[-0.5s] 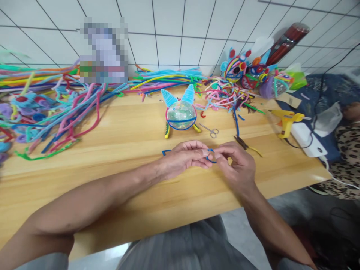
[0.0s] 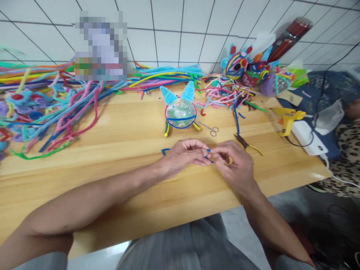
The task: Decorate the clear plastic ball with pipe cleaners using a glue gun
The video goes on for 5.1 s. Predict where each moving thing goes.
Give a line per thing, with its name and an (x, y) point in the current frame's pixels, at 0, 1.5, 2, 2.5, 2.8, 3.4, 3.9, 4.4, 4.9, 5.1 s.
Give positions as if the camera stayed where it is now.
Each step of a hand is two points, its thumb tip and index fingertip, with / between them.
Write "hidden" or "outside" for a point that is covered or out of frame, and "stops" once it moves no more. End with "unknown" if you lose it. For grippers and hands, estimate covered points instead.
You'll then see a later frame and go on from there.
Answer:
blue pipe cleaner loop: (210, 155) (210, 152) (221, 164) (201, 168) (196, 164) stops
yellow glue gun: (289, 117) (289, 117) (289, 117) (297, 110) (251, 134) (225, 152) stops
left hand: (212, 154)/(208, 151) (211, 145)/(201, 148) (219, 155)/(209, 150) (198, 156)/(192, 158) (192, 156)/(189, 153) (188, 155)/(186, 154) stops
right hand: (215, 152)/(211, 155) (213, 150)/(211, 148) (300, 135)/(305, 137) (283, 120)/(286, 120) (234, 142)/(238, 136) (218, 157)/(215, 153) (218, 158)/(215, 153) (217, 158)/(215, 156) stops

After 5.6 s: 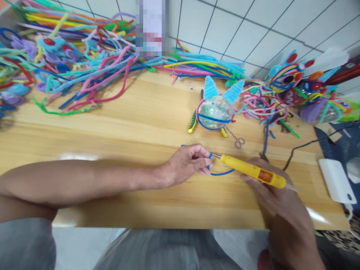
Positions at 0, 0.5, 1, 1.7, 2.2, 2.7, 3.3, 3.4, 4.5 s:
yellow glue gun: (253, 172) (252, 172) (253, 171) (254, 172) (254, 172) (254, 172) (258, 172) (268, 174) (330, 163)
left hand: (216, 163)/(208, 160) (216, 163)/(209, 160) (213, 162)/(209, 160) (212, 162)/(209, 160) (213, 162)/(209, 160) (215, 163)/(209, 160) (216, 163)/(209, 160) (217, 163)/(209, 160) (224, 167)/(211, 163)
right hand: (242, 175)/(244, 175) (243, 175)/(244, 175) (243, 174)/(245, 175) (244, 175)/(245, 175) (244, 175)/(245, 175) (243, 174)/(245, 175) (244, 173)/(246, 176) (253, 177)/(252, 181) (328, 168)/(336, 171)

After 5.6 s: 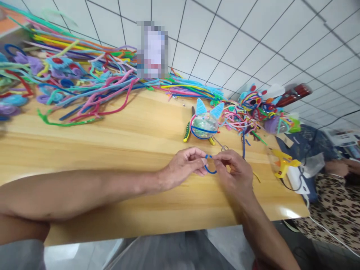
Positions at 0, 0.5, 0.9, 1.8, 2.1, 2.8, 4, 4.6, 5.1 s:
blue pipe cleaner loop: (210, 164) (209, 166) (209, 167) (209, 170) (212, 169) (212, 168) (213, 157) (212, 157) (214, 150)
left hand: (211, 162)/(206, 159) (211, 164)/(206, 160) (210, 164)/(206, 161) (210, 166)/(205, 167) (211, 164)/(205, 166) (212, 163)/(205, 166) (210, 157)/(201, 159) (211, 155)/(202, 156) (209, 147)/(201, 151)
right hand: (215, 160)/(212, 160) (214, 161)/(210, 161) (214, 161)/(210, 161) (213, 165)/(209, 165) (218, 159)/(213, 159) (214, 161)/(212, 166) (222, 155)/(217, 161) (221, 154)/(214, 161) (230, 152)/(222, 151)

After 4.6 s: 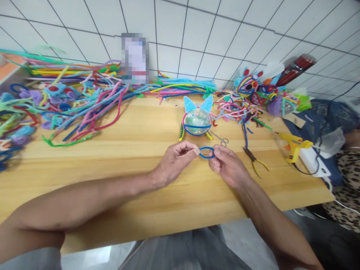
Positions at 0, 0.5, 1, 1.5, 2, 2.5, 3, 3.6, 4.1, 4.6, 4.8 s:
blue pipe cleaner loop: (206, 153) (206, 146) (253, 230) (279, 99) (257, 100) (253, 103) (254, 100) (249, 85) (249, 92) (247, 92) (246, 90)
left hand: (203, 152)/(197, 154) (199, 144)/(195, 149) (249, 220)/(238, 224) unknown
right hand: (214, 149)/(210, 156) (223, 145)/(217, 145) unknown

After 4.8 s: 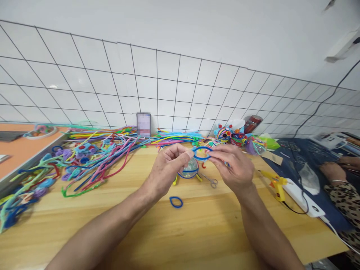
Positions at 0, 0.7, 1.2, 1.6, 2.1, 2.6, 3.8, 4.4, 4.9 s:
blue pipe cleaner loop: (202, 153) (203, 155) (203, 155) (202, 153) (195, 148) (162, 183) hidden (166, 183) (166, 183)
blue pipe cleaner loop: (176, 202) (176, 202) (176, 202) (176, 202) (176, 202) (176, 202) (185, 188) (187, 191) (187, 193)
left hand: (193, 153)/(187, 161) (196, 153)/(189, 162) (195, 152)/(188, 161) (193, 151)/(187, 160) (186, 146)/(182, 153) (158, 178)/(156, 185) (180, 190)/(175, 195) (184, 195)/(179, 202) (183, 197)/(179, 205)
right hand: (210, 156)/(207, 154) (212, 156)/(207, 156) (214, 156)/(208, 157) (211, 154)/(212, 149) (211, 155)/(214, 148) (193, 198)/(191, 198) (195, 192)/(192, 188) (194, 194)/(190, 193) (195, 195)/(189, 195)

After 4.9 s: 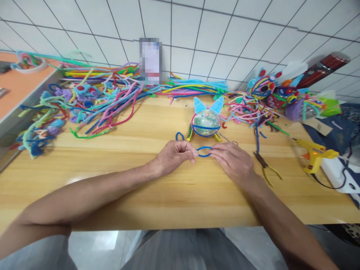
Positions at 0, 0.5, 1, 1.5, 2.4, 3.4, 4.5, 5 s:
blue pipe cleaner loop: (204, 151) (205, 151) (203, 152) (203, 151) (203, 151) (194, 153) (199, 155) (203, 154)
left hand: (200, 155)/(193, 161) (198, 152)/(193, 158) (197, 149)/(191, 158) (199, 149)/(192, 158) (197, 149)/(192, 157) (176, 139)/(177, 142) (196, 155)/(190, 165) (198, 157)/(190, 166)
right hand: (213, 155)/(206, 153) (213, 155)/(207, 153) (213, 155)/(206, 155) (212, 156)/(207, 156) (211, 155)/(207, 156) (203, 154)/(198, 152) (206, 152)/(205, 153) (209, 151)/(207, 152)

